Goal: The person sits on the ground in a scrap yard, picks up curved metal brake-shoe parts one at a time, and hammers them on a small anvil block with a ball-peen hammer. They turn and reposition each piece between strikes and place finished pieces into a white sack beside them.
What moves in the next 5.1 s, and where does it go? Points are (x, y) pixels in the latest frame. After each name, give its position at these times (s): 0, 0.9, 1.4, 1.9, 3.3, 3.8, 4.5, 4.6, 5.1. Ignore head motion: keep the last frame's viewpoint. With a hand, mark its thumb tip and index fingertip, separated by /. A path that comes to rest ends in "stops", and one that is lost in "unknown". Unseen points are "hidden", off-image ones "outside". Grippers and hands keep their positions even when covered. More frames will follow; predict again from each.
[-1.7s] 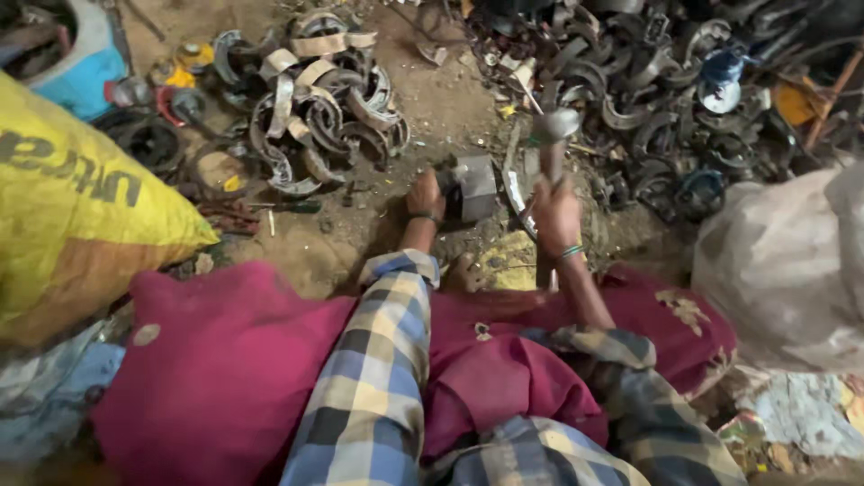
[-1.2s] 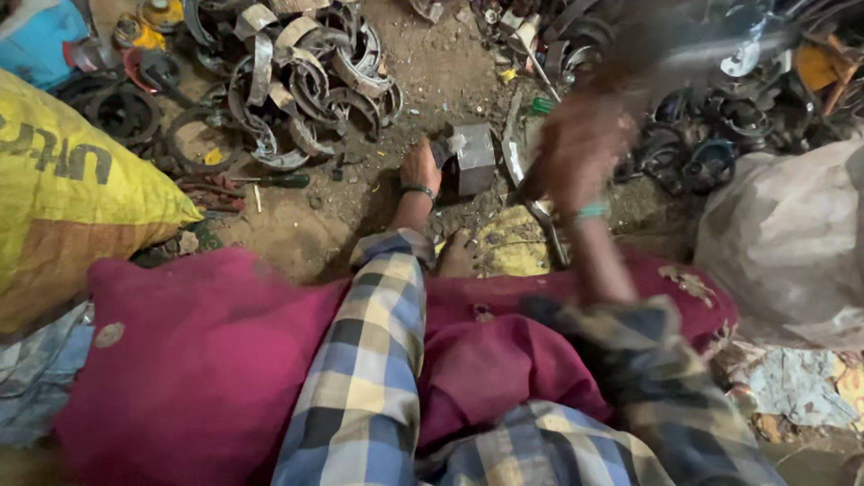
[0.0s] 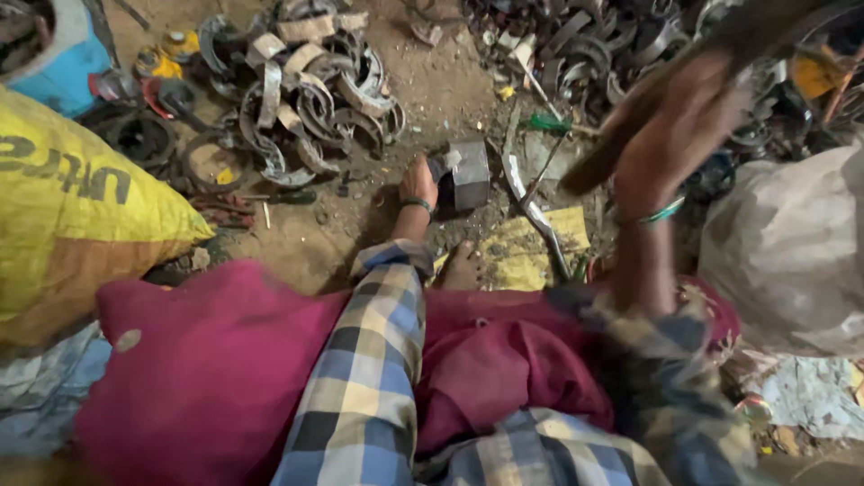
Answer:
hammer with wooden handle: (702, 57) (725, 51) (575, 111) (495, 162) (541, 132) (509, 195) (510, 194) (508, 192) (511, 209)
curved metal brake shoe: (445, 162) (445, 164) (445, 163) hidden (448, 168) (443, 166) (420, 170) (419, 169) (423, 158)
black rag: (439, 178) (437, 177) (439, 183) (436, 182) (437, 181) (427, 186) (413, 198) (414, 197) (416, 166)
right hand: (697, 77)/(669, 67) (692, 88)/(678, 68) (561, 135)/(571, 138) (501, 170)/(512, 170) (530, 154)/(542, 141) (503, 189)/(505, 216) (499, 196)/(510, 214) (495, 198)/(507, 214) (495, 188)/(507, 170)

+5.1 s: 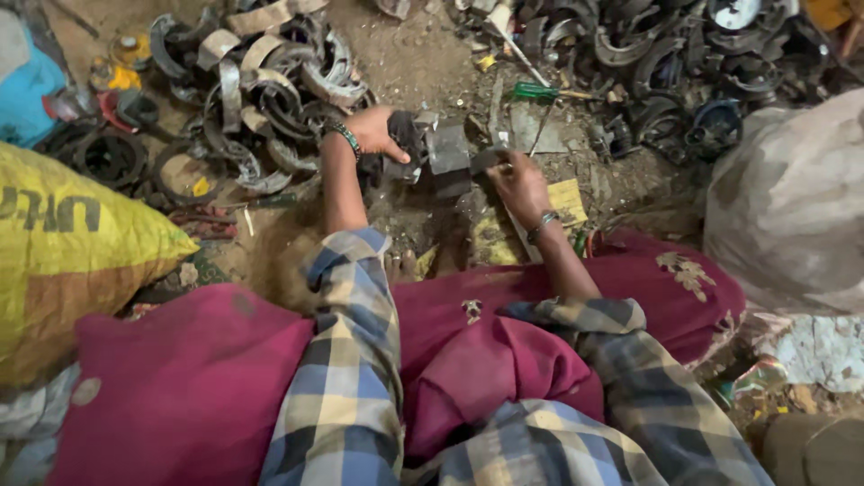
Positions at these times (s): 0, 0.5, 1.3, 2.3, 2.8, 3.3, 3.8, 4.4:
curved metal brake shoe: (406, 142) (463, 144) hidden hidden hidden hidden hidden hidden
black rag: (396, 155) (431, 159) (352, 187) (323, 204) stops
left hand: (409, 163)/(414, 128) (423, 172)/(447, 130) (374, 189)/(349, 166) (392, 130)/(396, 132) (380, 109)/(381, 111) (382, 111)/(383, 118) (385, 111)/(388, 119) (404, 76)/(402, 77)
right hand: (483, 167)/(495, 147) (471, 145)/(478, 126) (734, 133)/(755, 114) (578, 173)/(578, 164) (574, 180)/(575, 172) (566, 183)/(565, 175) (562, 181)/(563, 173) (579, 170)/(579, 160)

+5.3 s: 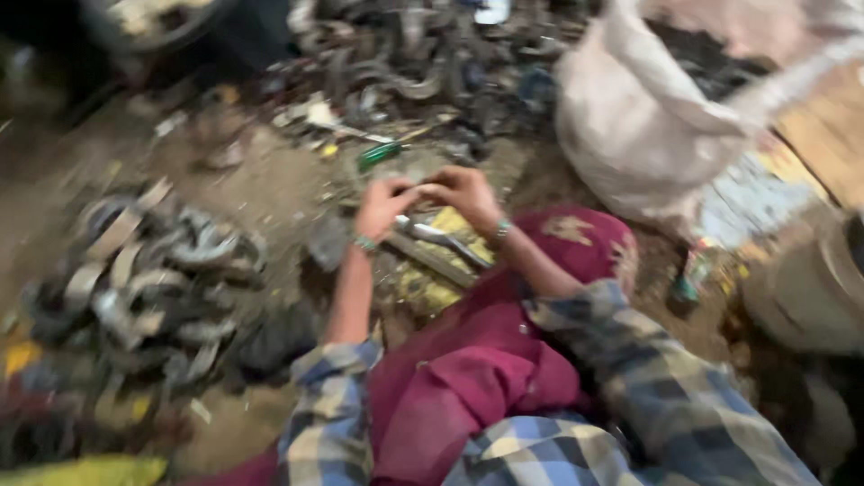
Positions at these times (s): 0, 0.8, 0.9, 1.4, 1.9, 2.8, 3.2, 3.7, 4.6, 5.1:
curved metal brake shoe: hidden hidden hidden hidden hidden hidden hidden hidden (138, 286) (153, 254)
small metal fragment: (416, 188) hidden hidden hidden (407, 187) (442, 180) hidden hidden hidden hidden
left hand: (424, 188)/(424, 195) (369, 169)/(369, 161) (370, 175)/(370, 160) (387, 181)/(388, 171) (404, 184)/(400, 194) (430, 173)/(440, 186) (409, 180)/(416, 183) (393, 149)/(393, 150) (161, 266)/(135, 275) (139, 253)/(126, 251)
right hand: (422, 185)/(421, 182) (594, 103)/(595, 73) (599, 107)/(597, 79) (486, 127)/(475, 121) (417, 188)/(408, 171) (452, 184)/(449, 175) (527, 131)/(511, 120) (494, 147)/(491, 147) (468, 220)/(459, 203) (442, 220)/(431, 203)

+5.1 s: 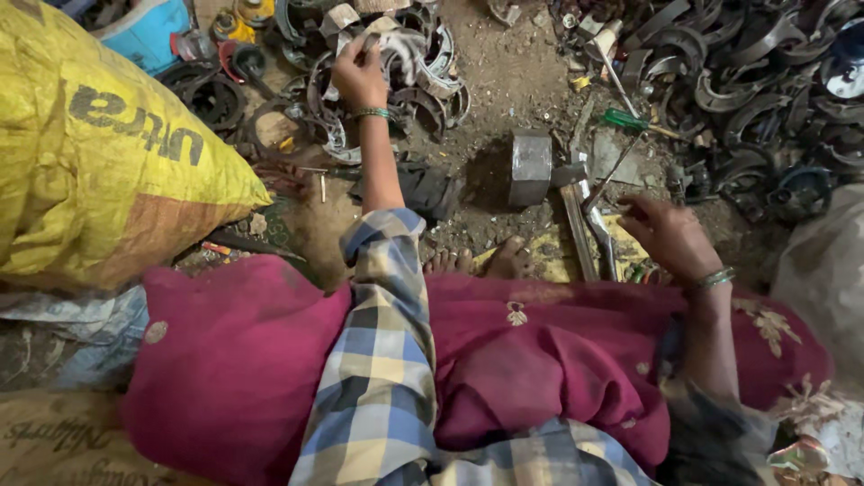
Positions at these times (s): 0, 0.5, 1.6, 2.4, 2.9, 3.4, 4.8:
black rag: (421, 190) (421, 190) (437, 167) (567, 191) (565, 217) (473, 166) (495, 164)
curved metal brake shoe: (382, 40) (565, 83) (466, 148) (568, 148) (566, 184) (473, 135) (491, 158)
left hand: (376, 31)/(368, 20) (533, 73)/(536, 72) (443, 158)/(435, 135) (533, 162)/(563, 131) (526, 217)/(561, 178) (456, 167)/(466, 126) (477, 167)/(481, 138)
right hand: (619, 221)/(621, 199) (599, 178)/(604, 150) (550, 235)/(561, 210) (572, 203)/(579, 182) (569, 213)/(575, 192) (579, 209)/(588, 190) (547, 225)/(552, 224)

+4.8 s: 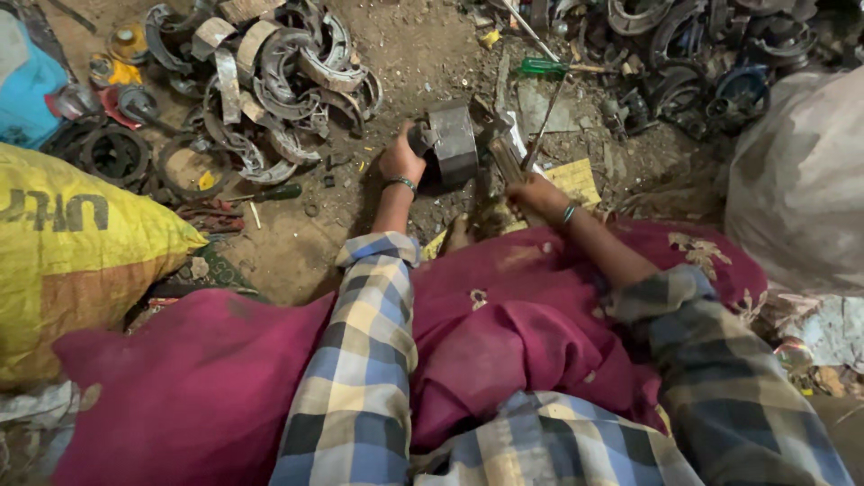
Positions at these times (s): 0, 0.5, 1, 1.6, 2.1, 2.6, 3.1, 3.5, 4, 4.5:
hammer with wooden handle: (504, 159) (494, 125) (452, 105) (501, 46) (486, 94) (432, 146) (533, 52) (516, 75) (422, 136) (429, 153)
curved metal brake shoe: (429, 136) (432, 128) (438, 130) (439, 122) (440, 122) (440, 123) (441, 124) (434, 137) (439, 128) (438, 128)
right hand: (500, 191)/(505, 188) (503, 168)/(519, 155) (494, 156)/(514, 135) (594, 69)/(596, 38) (517, 127)/(529, 127) (486, 143)/(509, 130) (622, 23)/(613, 11) (536, 113)/(546, 109) (552, 120)/(559, 109) (488, 161)/(509, 151)

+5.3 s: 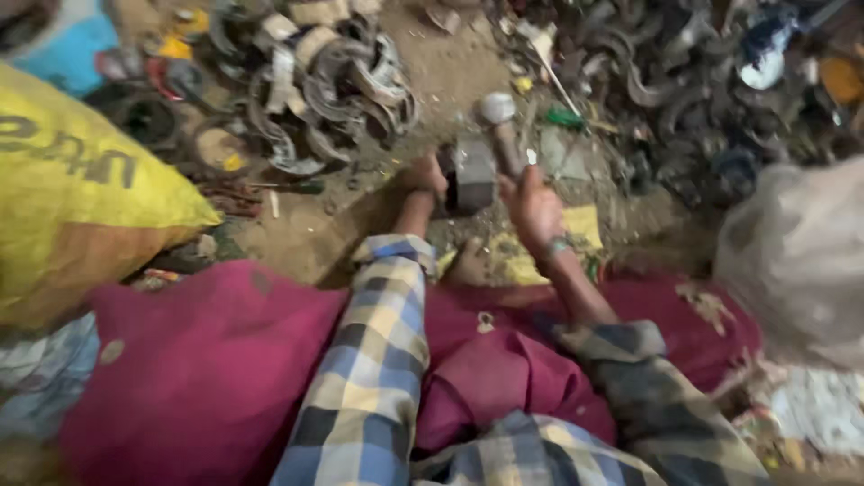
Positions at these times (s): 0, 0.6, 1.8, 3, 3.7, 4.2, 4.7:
hammer with wooden handle: (504, 135) (490, 163) (668, 89) (572, 116) (525, 139) (551, 128) (681, 86)
left hand: (443, 160)/(435, 125) (449, 160)/(443, 142) (440, 165)/(437, 148) (433, 163)/(433, 144) (438, 161)/(436, 136) (435, 161)/(434, 145) (435, 163)/(432, 145)
right hand: (496, 183)/(520, 174) (497, 196)/(521, 178) (662, 98)/(667, 79) (550, 166)/(563, 168) (520, 184)/(538, 181) (537, 163)/(551, 152) (654, 129)/(657, 117)

